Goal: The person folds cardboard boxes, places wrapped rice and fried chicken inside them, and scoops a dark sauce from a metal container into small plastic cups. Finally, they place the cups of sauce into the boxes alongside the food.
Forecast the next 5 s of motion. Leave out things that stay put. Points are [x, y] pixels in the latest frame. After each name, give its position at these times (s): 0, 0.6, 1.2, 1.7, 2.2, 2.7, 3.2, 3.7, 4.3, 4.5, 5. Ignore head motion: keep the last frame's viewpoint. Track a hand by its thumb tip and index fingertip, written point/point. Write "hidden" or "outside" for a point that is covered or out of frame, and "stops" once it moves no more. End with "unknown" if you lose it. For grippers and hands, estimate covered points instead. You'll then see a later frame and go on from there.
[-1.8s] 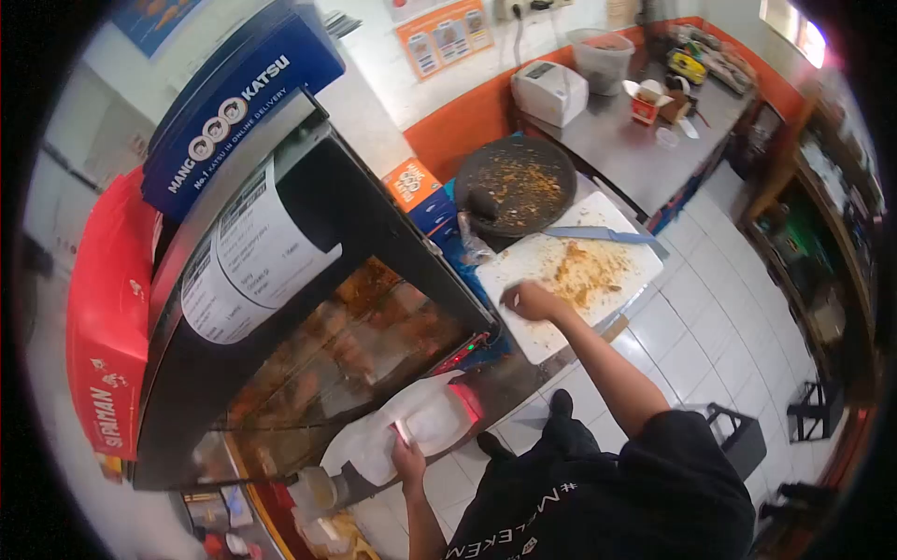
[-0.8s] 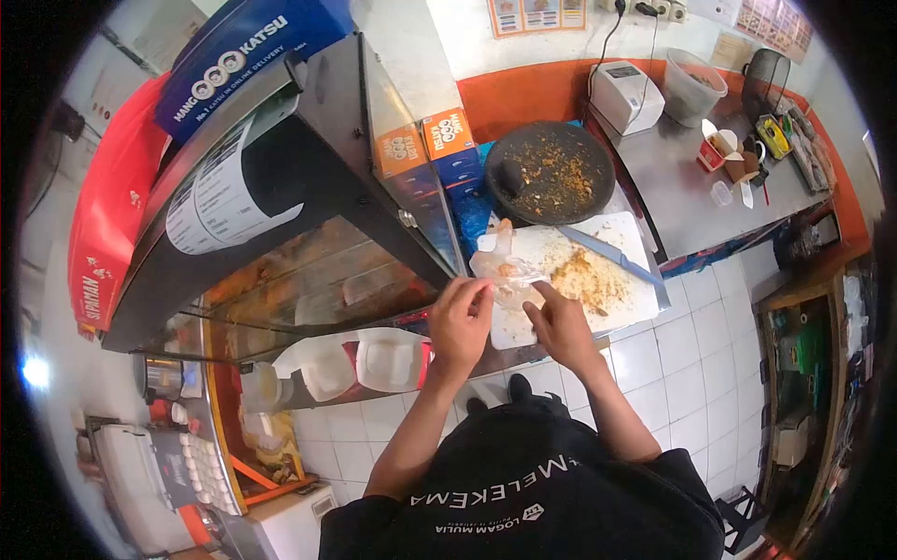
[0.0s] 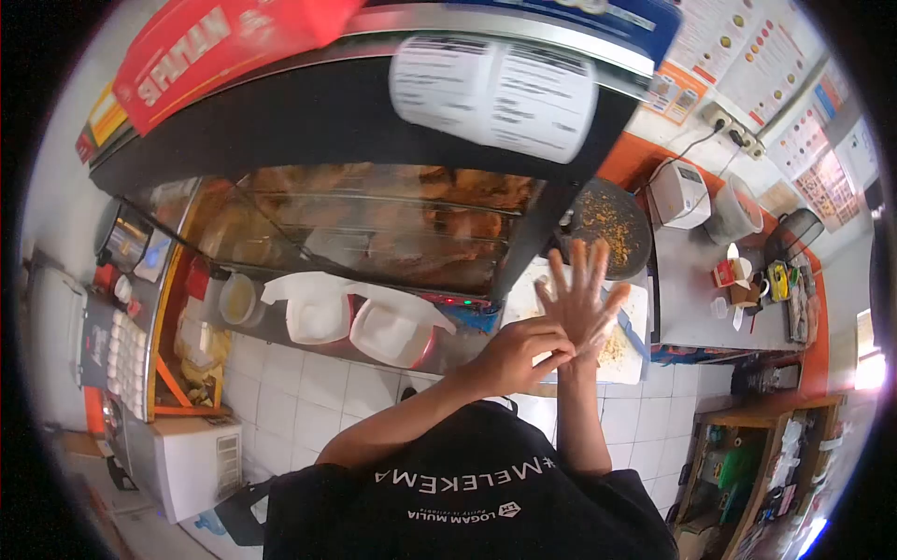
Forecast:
clear plastic glove: [579, 297] [522, 341] [491, 225] [482, 219] [412, 341] [429, 339] [415, 246] [431, 209] [328, 314] [337, 320] [424, 317]
sliding glass door: [435, 231] [377, 220] [230, 226] stops
fried chicken piece: hidden hidden hidden [469, 206] [410, 336] [416, 336] stops
fried chicken piece: hidden hidden hidden hidden hidden hidden hidden [370, 221] [296, 315] [310, 315] [302, 340]
left hand: [566, 360]/[569, 353] [434, 247]/[451, 229] [310, 333]/[300, 309] [296, 370]/[287, 348] [293, 375]/[286, 354] [298, 383]/[294, 363] [305, 382]/[304, 366] [304, 395]/[303, 378] [310, 366]/[298, 337] [311, 364]/[301, 339] [373, 379]/[363, 330]
right hand: [633, 291]/[603, 247] [520, 320]/[526, 301] [458, 217]/[480, 213] [453, 223]/[457, 201] [385, 345]/[391, 319] [409, 339]/[407, 323] [368, 235]/[383, 217] [400, 215]/[411, 205] [303, 328]/[312, 305] [317, 342]/[325, 316] [393, 306]/[429, 289]

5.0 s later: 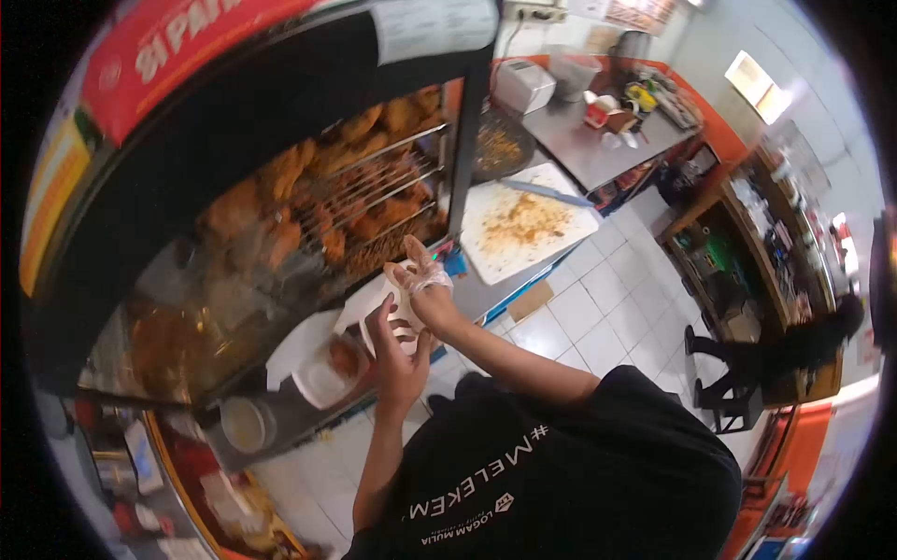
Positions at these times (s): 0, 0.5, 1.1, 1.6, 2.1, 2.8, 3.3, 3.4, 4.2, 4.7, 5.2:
red and white cardboard box: [385, 315] [385, 315] [385, 315] [385, 315] [385, 315] [404, 311] [402, 316] [412, 312] [656, 214] [609, 154] [597, 126]
red and white cardboard box: [324, 367] [324, 367] [324, 367] [324, 367] [320, 365] [317, 363] [336, 366] [340, 366] [576, 168] [584, 112] [585, 98]
clear plastic glove: [421, 273] [455, 230] [491, 193] [483, 160] stops
sliding glass door: [203, 301] [203, 301] [203, 301] [265, 268] [348, 203] stops
fried chicken piece: [419, 314] [419, 314] [419, 314] [419, 314] [419, 314] [420, 311] [421, 308] [430, 306] [565, 197] [611, 160] [600, 133]
fried chicken piece: [343, 358] [343, 358] [343, 358] [343, 358] [332, 360] [341, 356] [353, 353] [355, 354] [596, 169] [596, 113] hidden
paper order receipt: [465, 21] [465, 21] [465, 21] [465, 21] [445, 241] hidden hidden hidden hidden hidden hidden
left hand: [432, 336]/[392, 301] [452, 222]/[429, 200] [329, 286]/[302, 268] [355, 219]/[300, 197] [311, 381]/[301, 378] [301, 378]/[286, 377] [308, 381]/[306, 382] [311, 386]/[313, 389] [548, 168]/[540, 171] [568, 122]/[557, 125] [581, 240]/[572, 236]
right hand: [396, 271]/[411, 242] [463, 312]/[469, 263] [499, 193]/[496, 176] [522, 30]/[528, 19] [459, 252]/[455, 227] [419, 327]/[422, 313] [440, 318]/[438, 310] [455, 312]/[454, 305] [680, 213]/[676, 217] [629, 149]/[626, 157] [610, 158]/[606, 152]

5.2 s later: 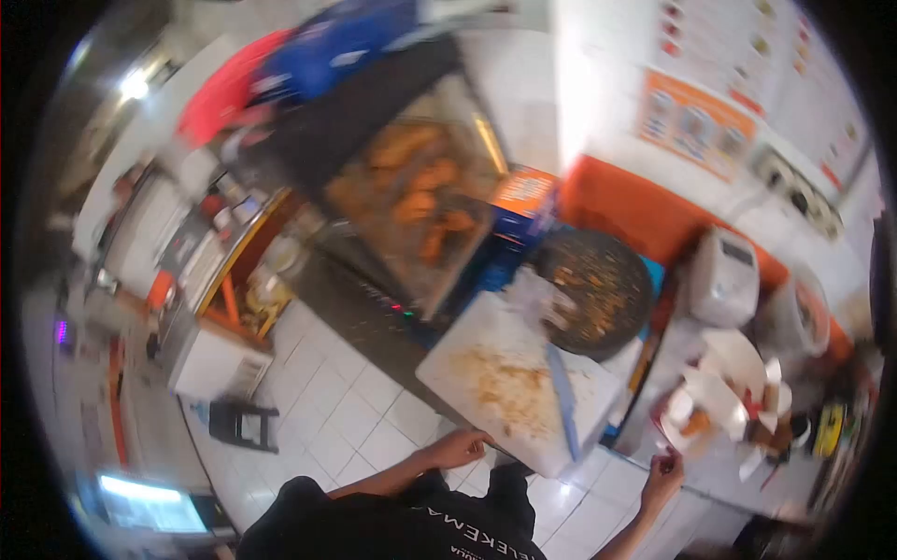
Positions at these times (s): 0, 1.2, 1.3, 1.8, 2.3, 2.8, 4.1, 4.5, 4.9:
stack of small plastic cups: hidden hidden hidden hidden hidden hidden [84, 255] [110, 305] [119, 312]
left hand: [484, 454]/[491, 443] [235, 432]/[236, 425] [241, 425]/[241, 421] [248, 424]/[254, 428] [200, 364]/[201, 364] [174, 359]/[174, 358] [160, 376]/[163, 386] [110, 317]/[117, 307] [115, 315]/[120, 309]
right hand: [657, 457]/[668, 448] [354, 391]/[360, 389] [344, 380]/[350, 379] [222, 322]/[227, 322] [233, 294]/[237, 297] [161, 258]/[161, 259] [86, 262]/[83, 252] [110, 306]/[102, 308] [92, 280]/[90, 277]

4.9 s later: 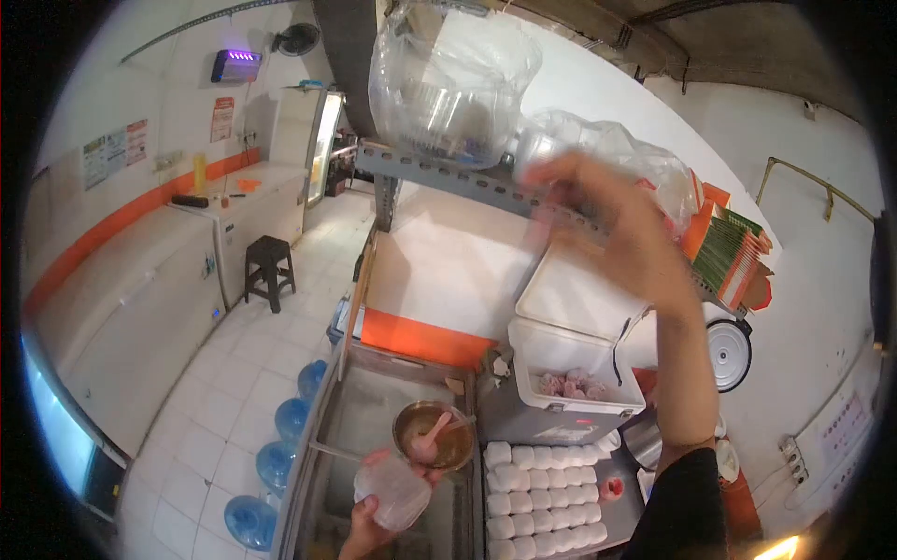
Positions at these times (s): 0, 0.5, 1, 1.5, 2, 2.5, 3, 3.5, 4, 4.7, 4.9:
stack of small plastic cups: [392, 493] [342, 522] [337, 523] [338, 519] [334, 522] [375, 526] [379, 557] outside outside [577, 163] [557, 102]
small clear plastic lids: hidden [553, 138] [559, 124] [612, 157] [404, 539] [417, 543] stops
left hand: [374, 498]/[388, 450] [311, 519]/[336, 499] [306, 516]/[329, 497] [317, 520]/[326, 491] [335, 517]/[319, 498] [397, 530]/[369, 502] [397, 558]/[373, 530] outside/[390, 541] [382, 555]/[381, 530] [337, 536]/[334, 507] [333, 537]/[330, 520]
right hand: [536, 247]/[525, 191] [546, 140]/[548, 118] [548, 133]/[558, 106] [628, 162]/[618, 110] [402, 556]/[399, 532] [403, 554]/[381, 503] outside/[375, 536] outside/[391, 548] outside/[408, 549] [535, 206]/[557, 102] [543, 118]/[551, 72]

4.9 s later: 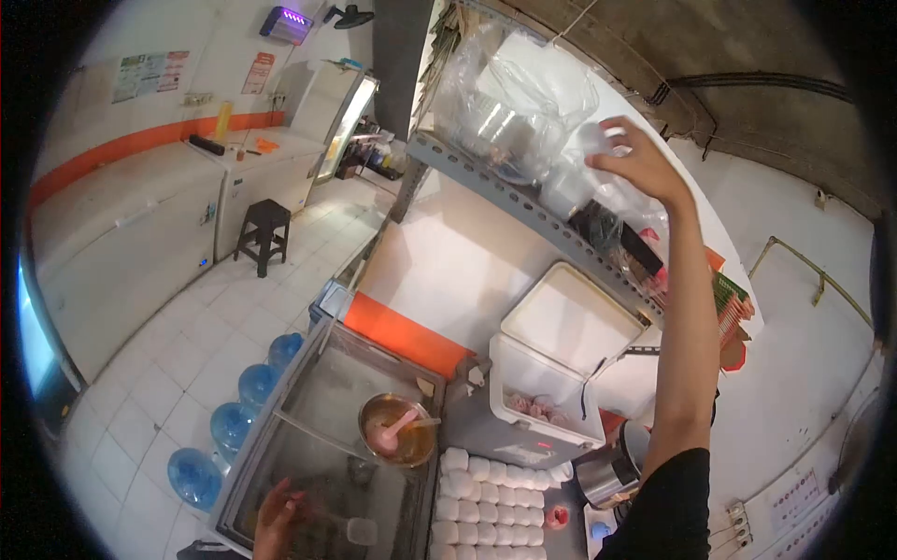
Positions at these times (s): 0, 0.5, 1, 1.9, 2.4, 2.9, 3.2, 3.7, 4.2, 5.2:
stack of small plastic cups: [600, 144] [573, 178] hidden hidden hidden hidden hidden hidden hidden hidden
small clear plastic lids: [362, 531] [362, 531] [362, 531] outside hidden hidden hidden hidden hidden hidden
left hand: [291, 503]/[289, 487] [289, 484]/[285, 476] unknown
right hand: [586, 155]/[600, 117] [568, 173]/[578, 160] unknown

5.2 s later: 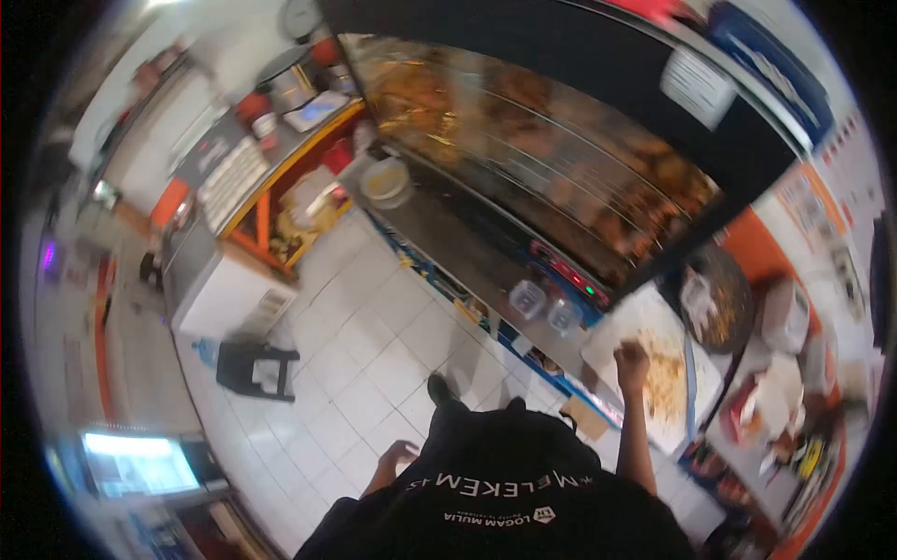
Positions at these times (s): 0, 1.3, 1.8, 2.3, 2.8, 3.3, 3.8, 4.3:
yellow and green cardboard box: outside outside outside outside outside hidden [233, 119] [288, 217]
left hand: [421, 451]/[414, 444] [291, 270]/[290, 255] outside outside outside outside [248, 157]/[260, 145] [249, 227]/[252, 222]
right hand: [615, 350]/[621, 343] outside outside outside outside outside [210, 146]/[225, 100] [295, 226]/[313, 226]

